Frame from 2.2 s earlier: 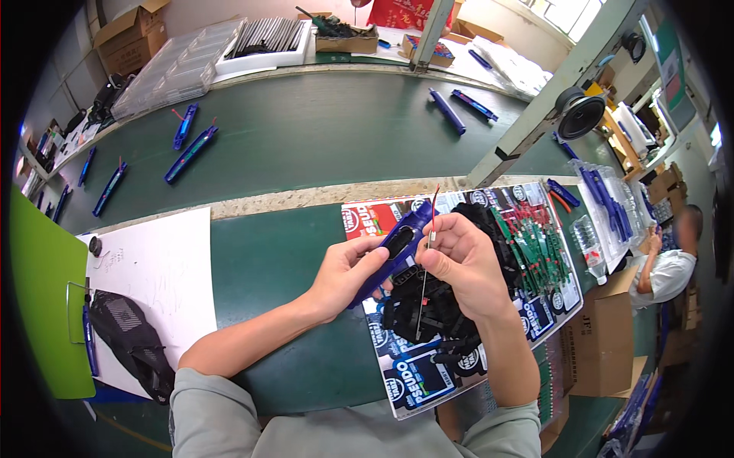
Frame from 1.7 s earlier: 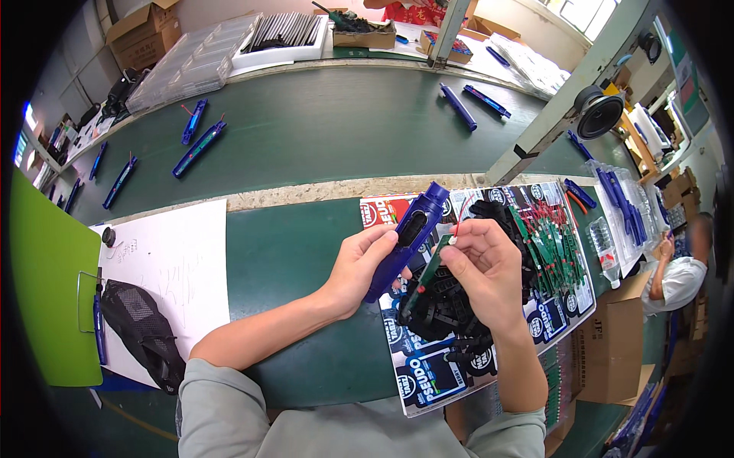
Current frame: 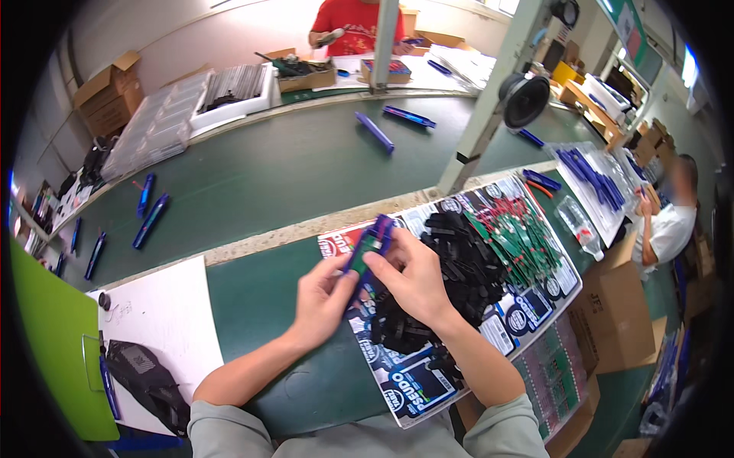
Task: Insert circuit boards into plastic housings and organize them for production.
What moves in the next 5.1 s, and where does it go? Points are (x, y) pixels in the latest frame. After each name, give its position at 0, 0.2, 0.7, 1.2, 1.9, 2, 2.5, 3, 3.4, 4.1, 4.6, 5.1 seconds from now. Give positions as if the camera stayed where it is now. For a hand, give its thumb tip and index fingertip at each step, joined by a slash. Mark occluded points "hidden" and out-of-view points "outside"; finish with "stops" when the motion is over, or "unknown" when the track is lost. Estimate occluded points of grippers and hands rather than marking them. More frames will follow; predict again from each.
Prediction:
blue plastic housing: (367, 254) (311, 195) (250, 184) (209, 201) stops
green circuit board with red wire: (364, 254) (311, 194) (251, 185) (210, 200) stops
blue plastic housing: (374, 131) (374, 131) (374, 131) (369, 115) (338, 133) (335, 141) (339, 254) (355, 248) (371, 260) (365, 259) (336, 265) (344, 262)
black button insert: hidden hidden hidden (450, 260) (461, 258) (454, 260) (373, 252) (363, 259) (355, 264) (365, 262) (363, 257) (364, 256)
green circuit board with red wire: hidden hidden hidden hidden hidden hidden hidden hidden hidden (492, 232) (353, 274) (354, 276)
left hand: (354, 271)/(361, 256) (294, 208)/(297, 197) (235, 194)/(233, 186) (348, 145)/(358, 129) (317, 164)/(305, 151) (319, 174)/(306, 160) (348, 259)/(361, 247) (355, 272)/(357, 256) (350, 274)/(357, 262) (359, 276)/(365, 262) (347, 260)/(366, 249) (346, 258)/(364, 248)
right hand: (376, 255)/(382, 235) (441, 236)/(445, 227) (425, 283)/(418, 276) (452, 269)/(450, 256) (460, 267)/(462, 246) (454, 268)/(456, 250) (382, 248)/(382, 240) (372, 255)/(393, 217) (434, 244)/(435, 231) (504, 225)/(507, 209) (373, 269)/(374, 252) (375, 270)/(375, 255)

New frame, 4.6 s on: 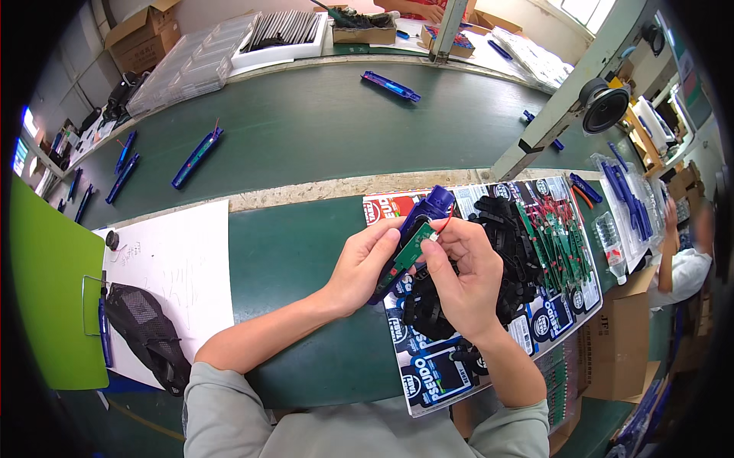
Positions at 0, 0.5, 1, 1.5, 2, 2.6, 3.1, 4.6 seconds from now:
blue plastic housing: (408, 238) (410, 236) (415, 227) (312, 137) (271, 132) (201, 156) stops
green circuit board with red wire: (413, 248) (411, 252) (413, 229) (312, 136) (257, 143) (202, 155) stops
left hand: (397, 229)/(416, 221) (396, 227)/(414, 219) (409, 255)/(418, 226) (307, 145)/(310, 129) (271, 127)/(273, 113) (481, 160)/(490, 158) (569, 283)/(599, 273) (472, 281)/(479, 273)
right hand: (426, 245)/(431, 226) (427, 247)/(431, 230) (426, 237)/(457, 204) (478, 228)/(480, 220) (461, 257)/(456, 255) (476, 277)/(485, 252) (536, 387)/(537, 388) (630, 346)/(638, 338)

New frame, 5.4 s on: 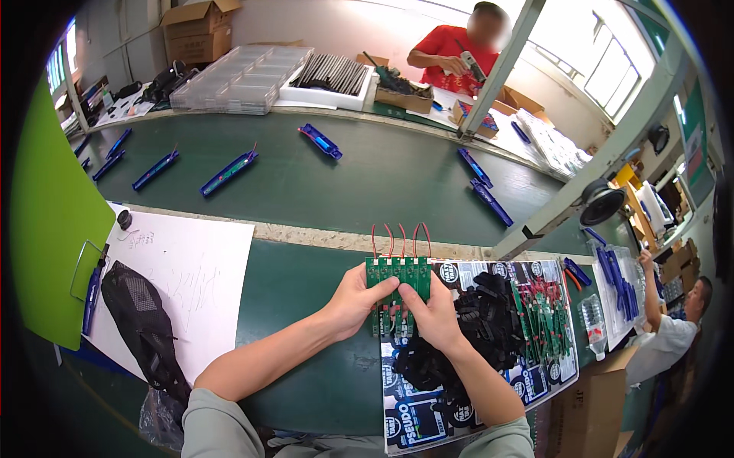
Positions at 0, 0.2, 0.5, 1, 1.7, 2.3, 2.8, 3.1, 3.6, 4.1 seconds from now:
green circuit board panel: (404, 283) (402, 282) (406, 280) (431, 281) (411, 296) (439, 290) (477, 259) (518, 264) (548, 312) (564, 325)
two-strip green circuit board section: (378, 281) (376, 282) (375, 281) (394, 301) (399, 322) (404, 344) (404, 344) (404, 344) (396, 328) (430, 328)
left hand: (398, 282)/(400, 270) (396, 279)/(398, 273) (392, 279)/(398, 275) (401, 294)/(397, 269) (404, 274)/(415, 267) (405, 255)/(412, 231) (432, 228)/(438, 213) (460, 244)/(458, 229) (395, 308)/(386, 286) (411, 298)/(404, 282)
right hand: (401, 288)/(403, 276) (402, 289)/(407, 278) (401, 287)/(408, 280) (432, 275)/(417, 271) (401, 290)/(394, 282) (401, 278)/(406, 258) (436, 253)/(438, 247) (488, 258)/(485, 254) (551, 306)/(561, 303) (433, 320)/(434, 293)

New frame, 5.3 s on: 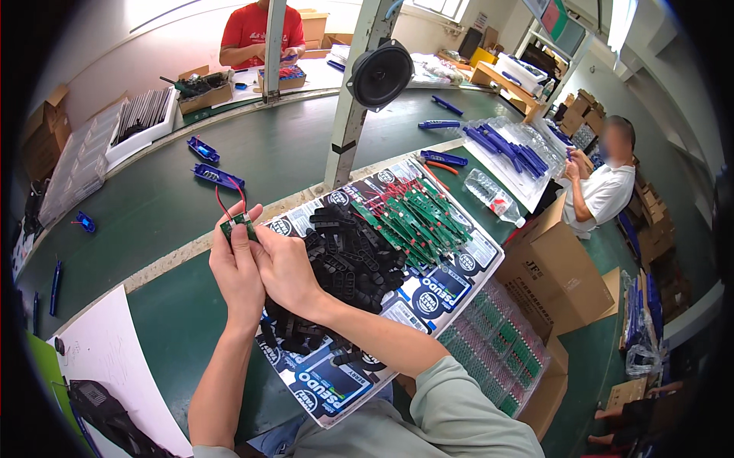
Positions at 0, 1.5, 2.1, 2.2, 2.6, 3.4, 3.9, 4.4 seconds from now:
two-strip green circuit board section: (241, 235) (418, 214) hidden hidden hidden hidden hidden hidden
blue plastic housing: (219, 177) (197, 192) (191, 225) (203, 245) (239, 277) (246, 272) (246, 282) (248, 278)
black button insert: hidden hidden (306, 243) (307, 231) (249, 254) (249, 271) (248, 281) (253, 272)
green circuit board with red wire: hidden hidden hidden hidden hidden hidden (425, 214) (364, 216)
left hand: (236, 221)/(243, 205) (188, 183)/(174, 183) (188, 220)/(184, 198) (201, 244)/(191, 214) (245, 289)/(242, 252) (236, 291)/(236, 264) (244, 292)/(246, 267) (249, 284)/(252, 263)
right hand: (251, 240)/(251, 246) (418, 221)/(427, 200) (315, 240)/(308, 234) (313, 235)/(305, 225) (256, 249)/(256, 243) (249, 272)/(253, 249) (421, 208)/(425, 198) (374, 204)/(374, 181)

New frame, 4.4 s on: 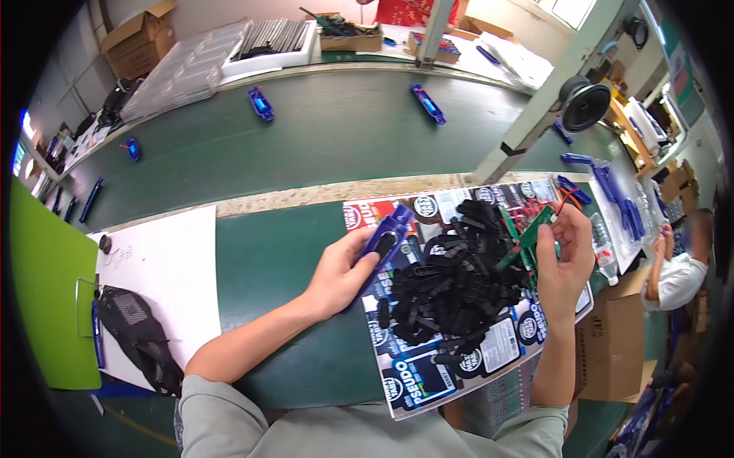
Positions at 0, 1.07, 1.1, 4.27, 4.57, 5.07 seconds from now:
blue plastic housing: (380, 251) (382, 249) (382, 248) hidden (215, 156) (215, 156)
green circuit board with red wire: (529, 235) (388, 260) (387, 259) hidden (216, 155) (216, 155)
green circuit board panel: hidden hidden hidden (561, 420) (563, 329) (386, 229)
left hand: (376, 256)/(385, 234) (367, 239)/(382, 223) (368, 240)/(383, 224) unknown
right hand: (541, 227)/(550, 206) (395, 254)/(397, 235) (395, 252)/(397, 234) (571, 418)/(574, 422) (581, 324)/(595, 316) (394, 219)/(386, 203)

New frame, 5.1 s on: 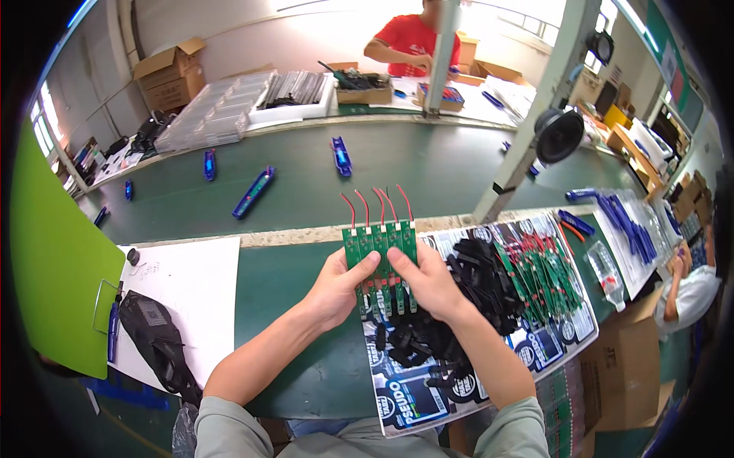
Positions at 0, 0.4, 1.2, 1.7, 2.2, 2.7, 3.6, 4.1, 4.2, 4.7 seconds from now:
green circuit board panel: (385, 259) (357, 243) (345, 257) (341, 254) (367, 239) (373, 225) (417, 220) (547, 258) (543, 260) (549, 264)
two-strip green circuit board section: (359, 259) (342, 256) (367, 324) (367, 324) (367, 324) (367, 324) (367, 324) (374, 291) (373, 291) (381, 276)
left hand: (376, 254)/(388, 250) (355, 246)/(368, 253) (358, 250)/(372, 244) (355, 245)/(372, 239) (372, 227)/(385, 225) (378, 220)/(390, 219) (398, 229)/(400, 213) (372, 271)/(364, 254) (373, 276)/(362, 256) (380, 264)/(374, 246)
right hand: (391, 250)/(387, 238) (375, 249)/(383, 244) (363, 261)/(351, 254) (359, 262)/(349, 259) (379, 245)/(379, 246) (387, 237)/(387, 239) (406, 244)/(420, 209) (553, 270)/(563, 256) (548, 269)/(560, 255) (397, 282)/(393, 260)

